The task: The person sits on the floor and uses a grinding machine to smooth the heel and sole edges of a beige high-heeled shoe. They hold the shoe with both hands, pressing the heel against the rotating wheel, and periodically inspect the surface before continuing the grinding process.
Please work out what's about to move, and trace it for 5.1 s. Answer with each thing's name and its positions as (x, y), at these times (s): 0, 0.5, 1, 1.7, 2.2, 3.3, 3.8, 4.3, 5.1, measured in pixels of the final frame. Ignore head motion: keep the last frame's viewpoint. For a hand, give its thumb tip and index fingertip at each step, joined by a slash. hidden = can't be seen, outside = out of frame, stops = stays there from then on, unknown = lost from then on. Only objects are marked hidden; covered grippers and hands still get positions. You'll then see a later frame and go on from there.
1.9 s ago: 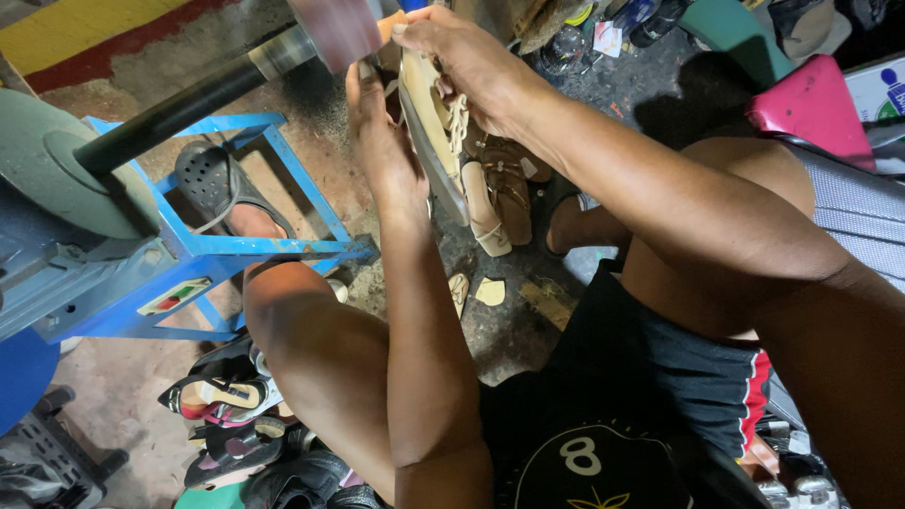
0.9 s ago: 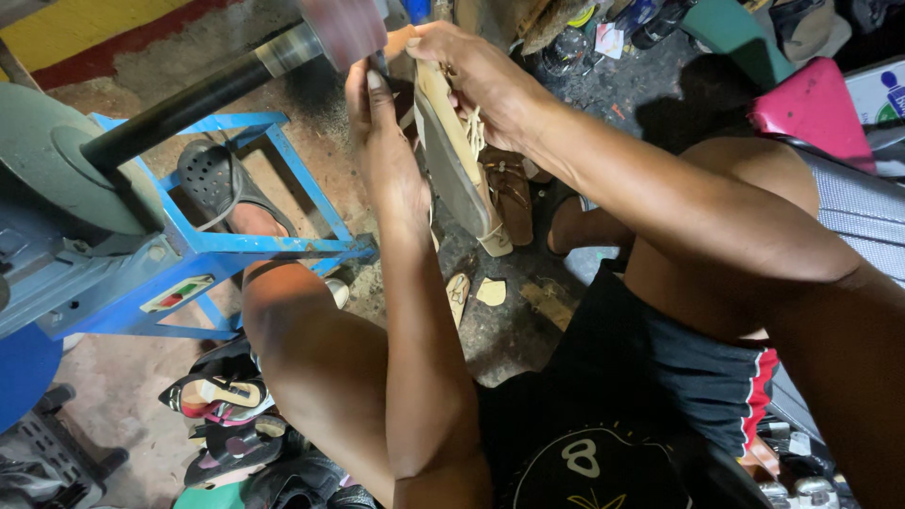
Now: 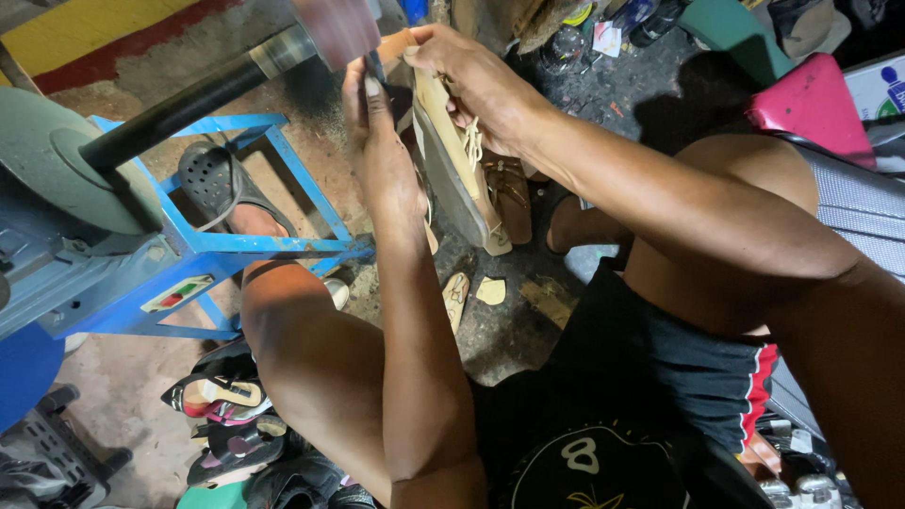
beige block-heeled sandal: (444, 133) (439, 138) (424, 122) (433, 130) (426, 118) (442, 139) (443, 137) (424, 122) (434, 133)
left hand: (368, 87)/(367, 57) (368, 83)/(376, 59) (361, 78)/(366, 50) (365, 87)/(366, 59) (360, 75)/(372, 56) (369, 97)/(370, 62) (365, 87)/(386, 60) (359, 78)/(369, 49) (365, 87)/(365, 58)
right hand: (419, 56)/(400, 47) (415, 103)/(416, 21) (401, 45)/(398, 45) (408, 52)/(397, 49) (401, 40)/(387, 41) (419, 75)/(415, 42) (421, 88)/(420, 42) (401, 43)/(394, 44) (407, 58)/(396, 49)

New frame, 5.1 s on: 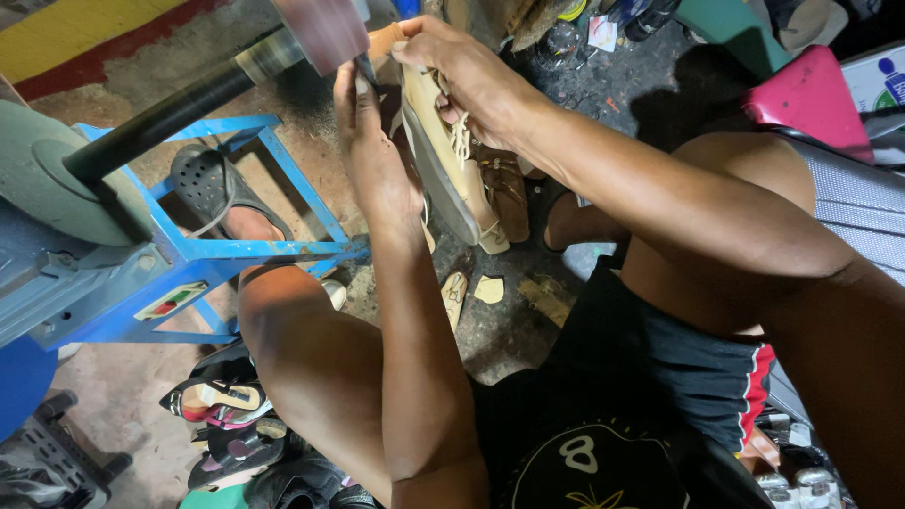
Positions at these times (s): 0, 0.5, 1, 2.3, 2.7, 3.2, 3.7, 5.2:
beige block-heeled sandal: (431, 130) (440, 138) (439, 143) (424, 123) (435, 141) (445, 143) (437, 140) (428, 142)
left hand: (361, 85)/(360, 54) (365, 94)/(359, 60) (370, 85)/(369, 55) (356, 79)/(359, 51) (361, 95)/(356, 63) (370, 104)/(364, 65) (372, 96)/(364, 64) (358, 96)/(353, 60)
right hand: (403, 54)/(391, 44) (409, 69)/(394, 43) (417, 111)/(410, 38) (401, 44)/(388, 41) (404, 64)/(389, 55) (424, 87)/(406, 45) (418, 112)/(399, 41) (401, 73)/(388, 56)

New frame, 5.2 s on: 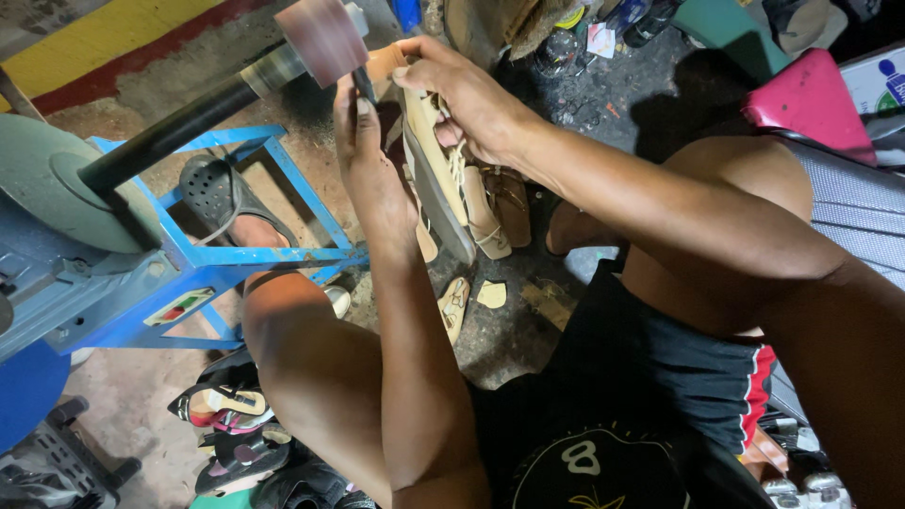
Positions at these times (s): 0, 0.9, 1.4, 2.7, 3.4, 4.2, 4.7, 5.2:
beige block-heeled sandal: (430, 147) (435, 139) (432, 136) (423, 142) (427, 147) (425, 135) (429, 128) (424, 137)
left hand: (362, 103)/(357, 68) (382, 104)/(377, 71) (374, 89)/(374, 67) (364, 84)/(362, 68) (376, 97)/(364, 72) (387, 112)/(362, 74) (366, 105)/(367, 71) (363, 96)/(369, 70)
right hand: (404, 80)/(391, 65) (407, 93)/(397, 68) (397, 75)/(395, 65) (386, 60)/(385, 70) (398, 78)/(385, 72) (402, 98)/(386, 58) (404, 105)/(391, 59) (388, 60)/(391, 73)

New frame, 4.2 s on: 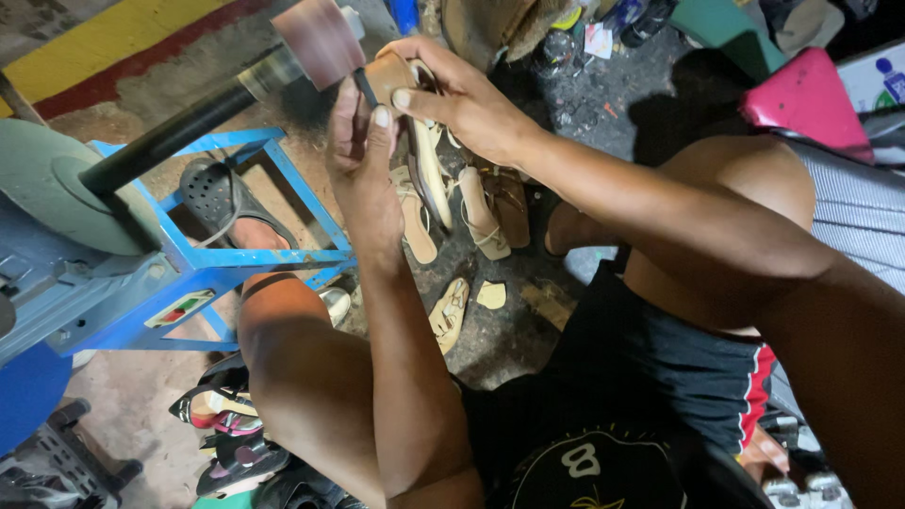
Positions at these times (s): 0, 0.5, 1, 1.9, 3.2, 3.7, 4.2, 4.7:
left hand: (382, 117)/(357, 79) (361, 110)/(363, 75) (358, 100)/(364, 74) (367, 113)/(363, 77) (376, 103)/(362, 78) (376, 106)/(360, 77) (379, 112)/(359, 82) (371, 102)/(362, 80)
right hand: (396, 103)/(380, 63) (399, 109)/(385, 64) (382, 65)/(387, 77) (393, 88)/(383, 80) (385, 95)/(378, 70) (389, 100)/(379, 73) (393, 103)/(381, 76) (383, 85)/(375, 81)

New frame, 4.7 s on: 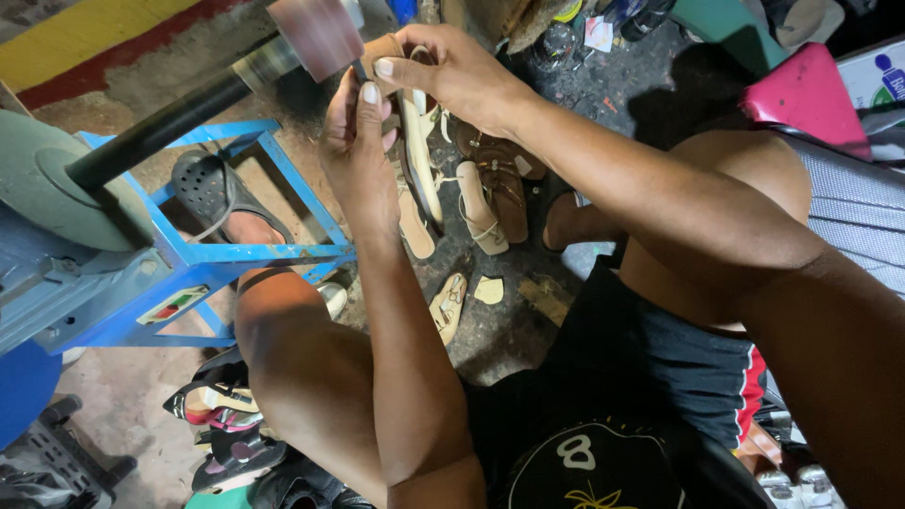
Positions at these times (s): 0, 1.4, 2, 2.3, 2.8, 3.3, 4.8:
beige block-heeled sandal: (416, 130) (400, 76) (392, 68) (393, 69) (394, 72) (391, 68) (387, 65)
right hand: (382, 75)/(374, 70) (401, 104)/(376, 43) (378, 95)/(373, 34) (380, 97)/(370, 32) (381, 104)/(369, 39) (376, 95)/(372, 38) (372, 92)/(368, 32)

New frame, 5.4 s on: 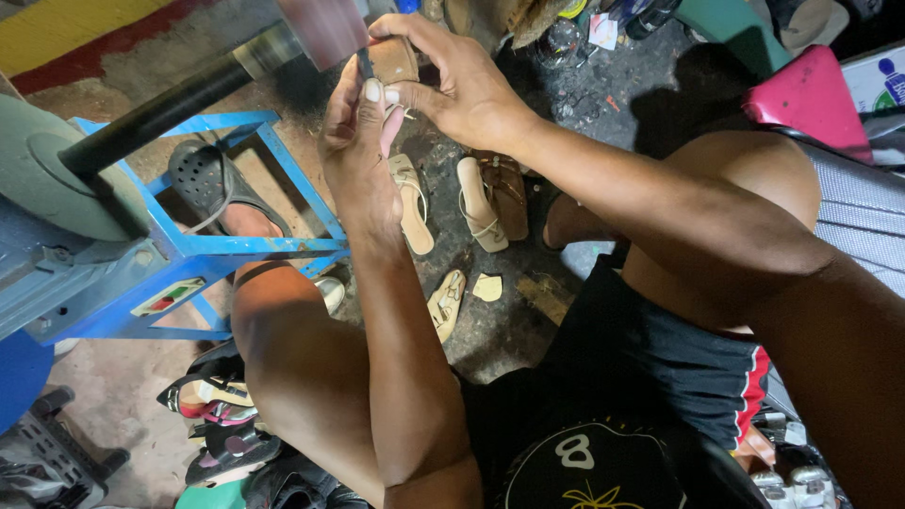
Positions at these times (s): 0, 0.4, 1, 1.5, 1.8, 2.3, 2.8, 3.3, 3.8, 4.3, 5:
beige block-heeled sandal: (396, 65) (409, 64) (403, 51) (399, 49) (389, 50) (388, 51) (391, 54) (385, 50) (387, 56) (393, 59) (385, 49)
left hand: (371, 89)/(362, 59) (389, 99)/(379, 56) (412, 99)/(382, 51) (402, 93)/(377, 52) (387, 89)/(359, 56) (378, 83)/(356, 56) (381, 89)/(357, 61) (374, 76)/(358, 52) (377, 85)/(359, 61) (395, 97)/(374, 70) (377, 83)/(365, 59)
right hand: (386, 96)/(380, 30) (409, 104)/(399, 19) (403, 30)/(415, 55) (396, 26)/(402, 51) (384, 21)/(376, 38) (381, 14)/(372, 43) (388, 23)/(379, 49) (377, 14)/(386, 56) (380, 21)/(392, 64) (394, 31)/(380, 44) (388, 15)/(366, 25)

